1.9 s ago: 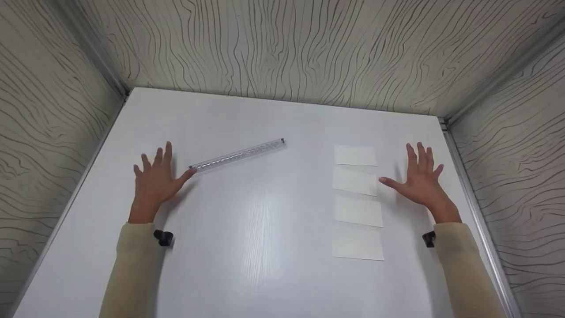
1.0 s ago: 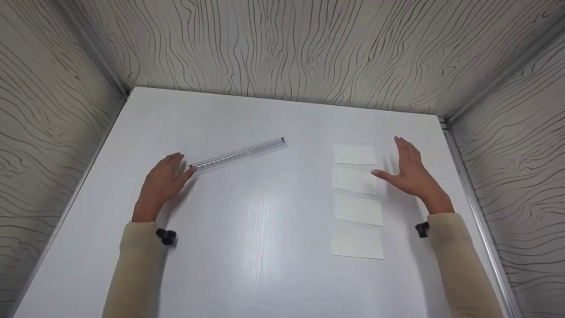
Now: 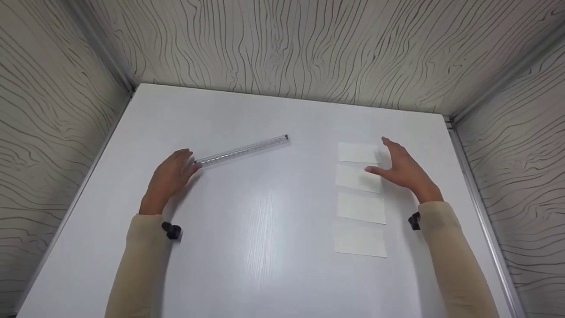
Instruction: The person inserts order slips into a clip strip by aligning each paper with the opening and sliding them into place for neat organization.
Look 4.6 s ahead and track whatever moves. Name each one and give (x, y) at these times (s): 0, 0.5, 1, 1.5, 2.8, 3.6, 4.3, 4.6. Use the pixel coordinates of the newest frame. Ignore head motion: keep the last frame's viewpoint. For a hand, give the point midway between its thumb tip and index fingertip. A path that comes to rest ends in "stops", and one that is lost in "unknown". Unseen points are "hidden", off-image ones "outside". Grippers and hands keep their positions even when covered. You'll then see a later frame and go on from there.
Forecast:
right hand: (381, 161) (375, 160) (366, 157) (360, 157) (354, 154) stops

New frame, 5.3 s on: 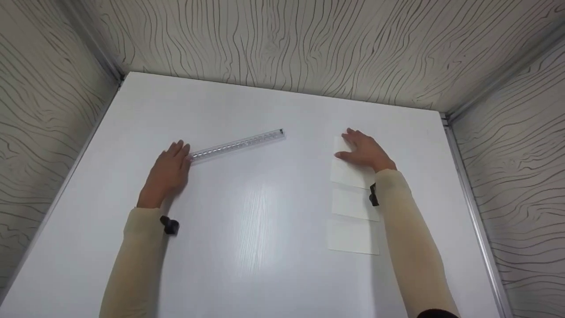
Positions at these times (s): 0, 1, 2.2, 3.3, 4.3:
white paper order slip: (347, 146) (347, 145) (351, 148) (357, 142) (347, 131)
right hand: (348, 150) (350, 150) (363, 144) (370, 133) (364, 128)

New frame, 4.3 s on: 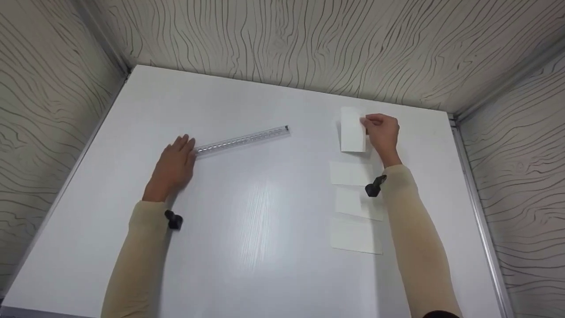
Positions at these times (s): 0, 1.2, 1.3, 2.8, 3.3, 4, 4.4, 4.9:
white paper order slip: (353, 130) (337, 134) (335, 135) (317, 141) (311, 145) (307, 147) (303, 148) (301, 148)
right hand: (370, 126) (352, 131) (352, 132) (333, 139) (327, 142) (321, 144) (318, 145) (316, 146)

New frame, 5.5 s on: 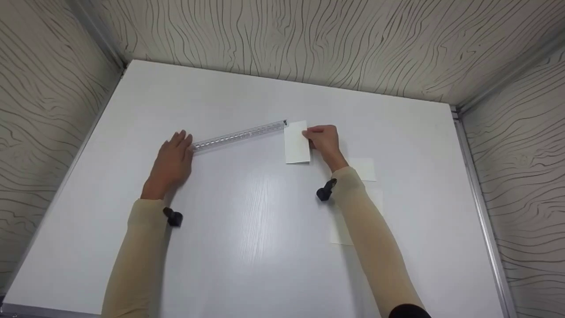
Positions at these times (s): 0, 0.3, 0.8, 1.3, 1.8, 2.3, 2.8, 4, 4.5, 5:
white paper order slip: (297, 142) (296, 142) (295, 141) (296, 142) (297, 142) (294, 142) (294, 141) (290, 142) stops
right hand: (312, 140) (312, 139) (311, 138) (311, 138) (310, 137) (308, 137) (307, 137) (302, 137) (300, 138) (297, 138)

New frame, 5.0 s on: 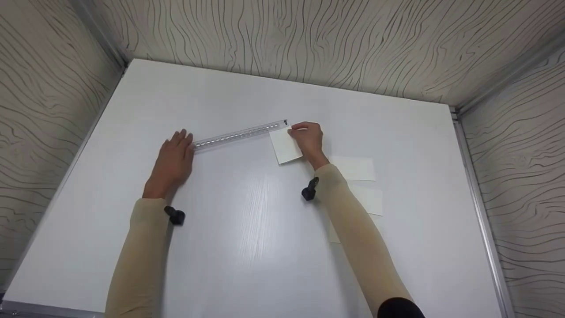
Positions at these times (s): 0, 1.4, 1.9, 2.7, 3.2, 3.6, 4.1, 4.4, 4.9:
white paper order slip: (285, 143) (283, 144) (282, 144) (278, 145) (275, 146) (274, 146) (270, 146) (270, 146) (265, 148)
right hand: (297, 138) (294, 139) (293, 139) (289, 140) (286, 141) (285, 141) (282, 141) (281, 142) (277, 143)

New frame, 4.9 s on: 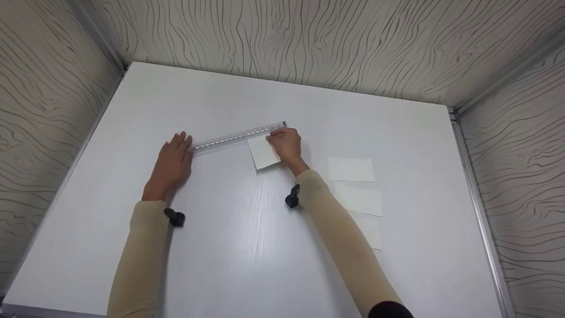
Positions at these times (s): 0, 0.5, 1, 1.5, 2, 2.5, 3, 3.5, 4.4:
white paper order slip: (264, 149) (264, 149) (259, 150) (259, 151) (254, 152) (250, 153) (248, 154) (242, 156) (237, 157)
right hand: (276, 144) (275, 145) (271, 145) (271, 145) (266, 146) (261, 148) (260, 148) (255, 150) (250, 151)

